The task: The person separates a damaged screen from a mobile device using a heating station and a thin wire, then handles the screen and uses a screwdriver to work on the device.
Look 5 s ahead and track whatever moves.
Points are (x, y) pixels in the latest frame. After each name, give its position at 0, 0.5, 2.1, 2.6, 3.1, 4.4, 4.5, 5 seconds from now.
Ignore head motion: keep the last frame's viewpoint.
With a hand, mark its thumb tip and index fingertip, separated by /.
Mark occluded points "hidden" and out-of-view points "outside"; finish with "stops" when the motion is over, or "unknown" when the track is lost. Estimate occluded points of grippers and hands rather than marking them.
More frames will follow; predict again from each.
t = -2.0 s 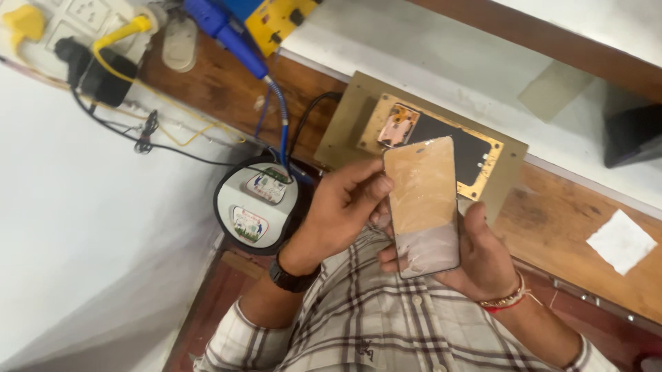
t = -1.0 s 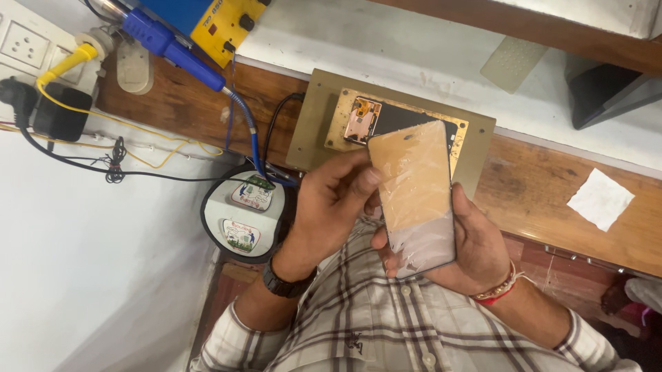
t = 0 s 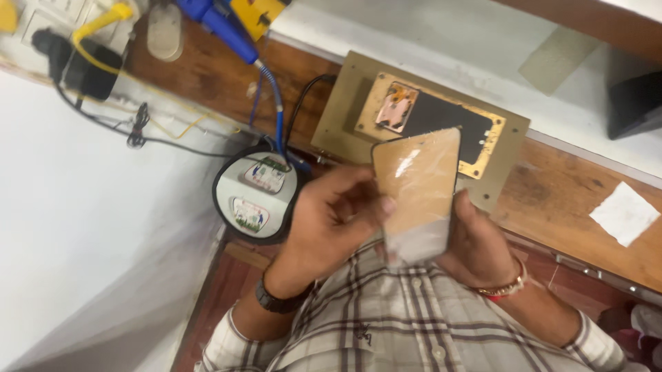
cracked clear screen glass: (416, 196) (219, 197) hidden hidden hidden hidden hidden hidden
light blue electric screwdriver tool: hidden hidden (654, 178) hidden hidden (445, 224) (445, 227) (458, 250)
left hand: (387, 207)/(385, 180) (205, 197)/(202, 205) (264, 204)/(259, 207) (254, 199)/(245, 198) (304, 156)/(298, 141) (425, 112)/(419, 113) (402, 75)/(396, 75) (389, 139)/(392, 142)
right hand: (471, 197)/(407, 180) (402, 251)/(389, 229) (632, 209)/outside (621, 232)/(645, 224) unknown

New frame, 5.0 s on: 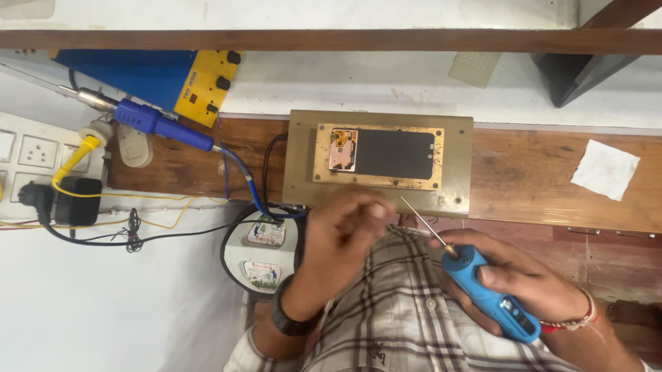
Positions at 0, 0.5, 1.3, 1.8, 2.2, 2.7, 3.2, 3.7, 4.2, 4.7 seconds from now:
light blue electric screwdriver tool: (488, 291) (491, 299) (506, 308) (530, 318) (531, 316) (536, 319) (534, 319) (537, 322) (536, 319) (535, 316)
left hand: (381, 207)/(385, 207) (398, 213)/(400, 203) (391, 224)/(388, 212) (402, 232)/(403, 221) (398, 234)/(400, 225) (375, 234)/(380, 226) (410, 204)/(395, 147) (416, 197)/(402, 133) (419, 199)/(402, 134) (407, 204)/(397, 143)
right hand: (484, 274)/(435, 248) (488, 272)/(433, 254) (480, 296)/(450, 254) (520, 277)/(457, 283) (511, 265)/(452, 282) (510, 271)/(459, 288) (522, 279)/(459, 276) (529, 281)/(463, 274) stops

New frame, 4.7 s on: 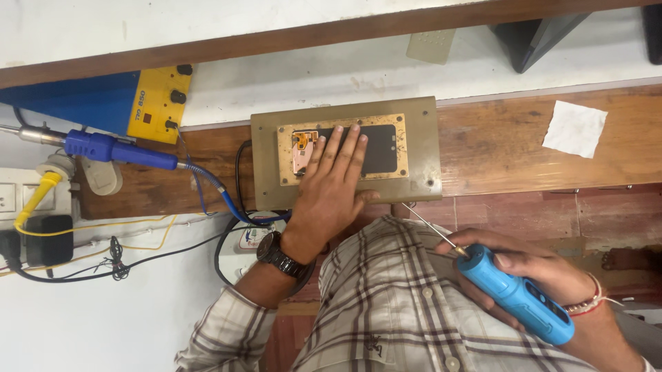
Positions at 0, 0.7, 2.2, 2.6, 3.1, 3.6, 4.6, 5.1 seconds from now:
black phone display panel: (344, 151) (343, 166) (331, 247) (326, 253) (320, 256) (318, 258) (310, 260) (307, 261)
light blue electric screwdriver tool: (512, 292) (510, 290) (471, 265) (467, 264) (465, 262) stops
left hand: (380, 196)/(361, 137) (357, 193)/(354, 148) (298, 182)/(358, 159) (300, 188)/(361, 168) (300, 188)/(365, 168) (299, 187)/(365, 171) (294, 190)/(359, 176) (290, 190)/(354, 176)
right hand: (498, 258)/(441, 255) (491, 257)/(446, 248) (453, 277)/(422, 229) (447, 279)/(418, 223) (448, 279)/(422, 223) (448, 279)/(421, 220) (445, 278)/(424, 225) (443, 277)/(421, 226)

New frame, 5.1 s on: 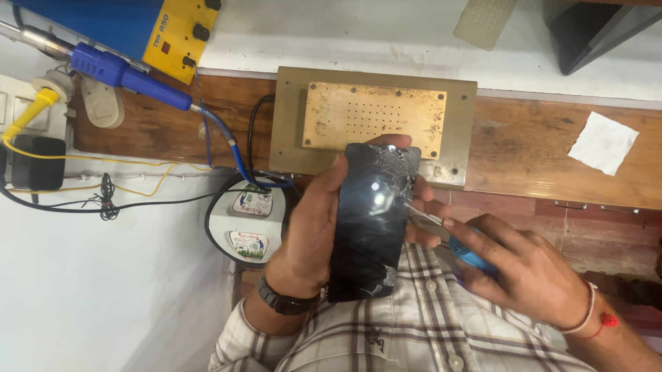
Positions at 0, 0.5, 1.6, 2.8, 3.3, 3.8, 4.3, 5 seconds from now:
left hand: (337, 150)/(405, 148) (333, 148)/(403, 146) (337, 149)/(408, 152) (341, 153)/(410, 157) (341, 155)/(410, 160) (340, 155)/(406, 168) (347, 159)/(413, 162) (343, 156)/(412, 160)
right hand: (461, 272)/(449, 216) (467, 276)/(455, 218) (466, 274)/(452, 216) (470, 273)/(456, 217) (473, 274)/(456, 219) (476, 274)/(457, 222) (466, 270)/(452, 218) (466, 272)/(452, 218)

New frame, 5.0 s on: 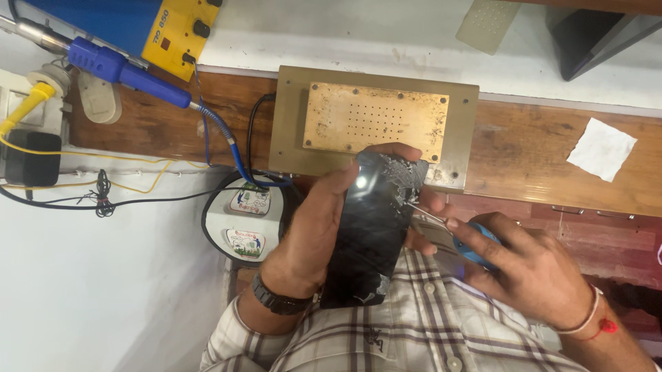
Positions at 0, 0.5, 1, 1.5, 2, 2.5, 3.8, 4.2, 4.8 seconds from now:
light blue electric screwdriver tool: (483, 250) (486, 248) (484, 248) (486, 243) (484, 244) (486, 242) (491, 236) stops
left hand: (349, 154)/(418, 160) (349, 154)/(416, 162) (350, 155)/(417, 165) (351, 152)/(418, 164) (349, 151)/(416, 168) (347, 152)/(415, 165) (348, 155)/(411, 172) stops
right hand: (465, 273)/(453, 220) (466, 271)/(456, 219) (465, 270)/(455, 219) (464, 265)/(457, 214) (463, 265)/(455, 215) (466, 265)/(458, 215) (471, 253)/(462, 212) (468, 251)/(462, 209) (470, 261)/(459, 214)

